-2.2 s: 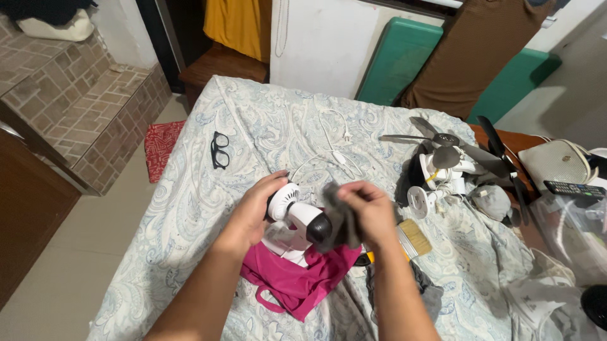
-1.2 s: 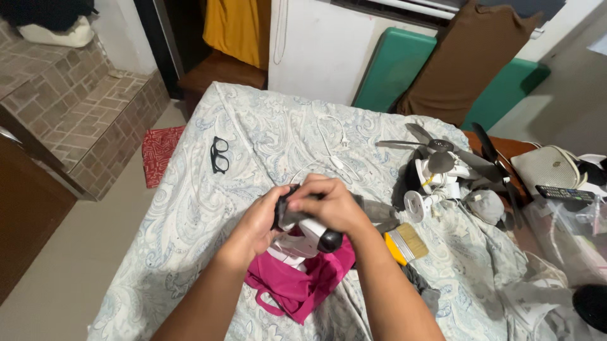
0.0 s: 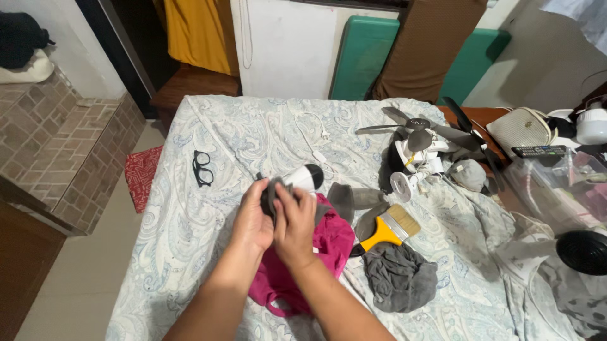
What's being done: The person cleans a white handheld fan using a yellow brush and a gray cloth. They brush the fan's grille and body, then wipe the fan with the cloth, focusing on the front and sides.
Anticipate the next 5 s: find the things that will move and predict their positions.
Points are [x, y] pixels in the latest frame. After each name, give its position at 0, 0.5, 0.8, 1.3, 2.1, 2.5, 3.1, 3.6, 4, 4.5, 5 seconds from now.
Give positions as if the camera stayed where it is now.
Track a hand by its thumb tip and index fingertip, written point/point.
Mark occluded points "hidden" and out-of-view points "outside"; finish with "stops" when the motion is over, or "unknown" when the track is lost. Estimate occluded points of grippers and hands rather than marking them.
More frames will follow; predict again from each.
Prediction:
white and black clip fan: [294, 184] [286, 189] [280, 190] [278, 201] [289, 203] [287, 214] [293, 219] [290, 195] [260, 224] [255, 224] [250, 238]
gray wiping cloth: [275, 196] [278, 223] [291, 218] [294, 196] [311, 219] [318, 222] [320, 238] [312, 231] [276, 278] [258, 274] [256, 285]
left hand: [263, 179]/[269, 179] [264, 187]/[257, 183] [257, 188]/[254, 185] [266, 200]/[261, 187] [283, 222]/[269, 186] [263, 201]/[244, 193] [288, 237]/[280, 203] [271, 206]/[232, 158] [259, 205]/[263, 209] [253, 205]/[261, 210] [255, 224]/[269, 229]
right hand: [279, 203]/[279, 187] [284, 216]/[284, 208] [311, 206]/[312, 201] [309, 169]/[308, 170] [305, 175]/[305, 179] [326, 189]/[319, 193] [310, 194]/[314, 201] [307, 210]/[326, 195] [267, 258]/[286, 232] [261, 233]/[260, 220] [262, 243]/[264, 225]

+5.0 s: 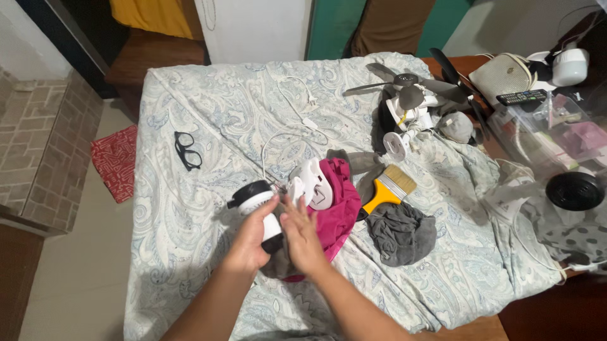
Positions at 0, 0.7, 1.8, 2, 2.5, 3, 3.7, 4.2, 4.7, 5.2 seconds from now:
white and black clip fan: [270, 214] [260, 197] [294, 193] [300, 199] [334, 211] [286, 227] [283, 229] [291, 224] [301, 210] [294, 211]
gray wiping cloth: [283, 258] [328, 200] [354, 217] [326, 199] [353, 249] [364, 175] [326, 192] [327, 199] [335, 205] [320, 203]
left hand: [274, 199]/[287, 203] [251, 201]/[271, 193] [291, 208]/[306, 183] [312, 218]/[313, 201] [343, 250]/[332, 229] [289, 257]/[282, 232] [284, 254]/[280, 234] [292, 251]/[287, 228] [301, 228]/[297, 213] [309, 230]/[300, 211]
right hand: [283, 217]/[281, 199] [346, 184]/[346, 181] [361, 212]/[351, 200] [323, 226]/[316, 198] [336, 235]/[323, 206] [379, 152]/[373, 149] [326, 206]/[321, 194] [330, 213]/[320, 203] [334, 222]/[334, 213] [327, 200]/[323, 192]

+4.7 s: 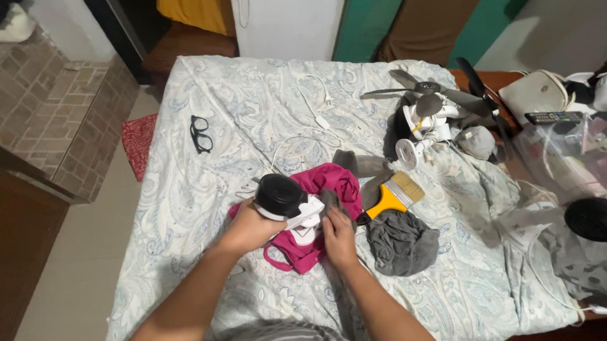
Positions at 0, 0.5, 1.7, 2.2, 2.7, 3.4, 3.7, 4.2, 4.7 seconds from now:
white and black clip fan: [288, 204] [282, 203] [247, 205] [242, 195] [214, 127] [314, 134] [278, 146] [278, 145] [312, 152]
gray wiping cloth: [330, 207] [307, 200] [363, 189] [332, 206] [332, 230] [335, 258] stops
left hand: [286, 221]/[285, 206] [293, 224]/[288, 204] [227, 200]/[239, 207] [220, 193]/[228, 193] [164, 105]/[180, 106] [230, 134]/[245, 131] [200, 116]/[244, 124] [185, 117]/[237, 124] [205, 130]/[222, 130]
right hand: [327, 223]/[329, 214] [315, 196]/[313, 188] [377, 180]/[374, 175] [332, 209]/[332, 209] [324, 239]/[325, 227] [315, 157]/[341, 113] [293, 170]/[310, 112] [290, 175]/[305, 118] [312, 176]/[307, 155]

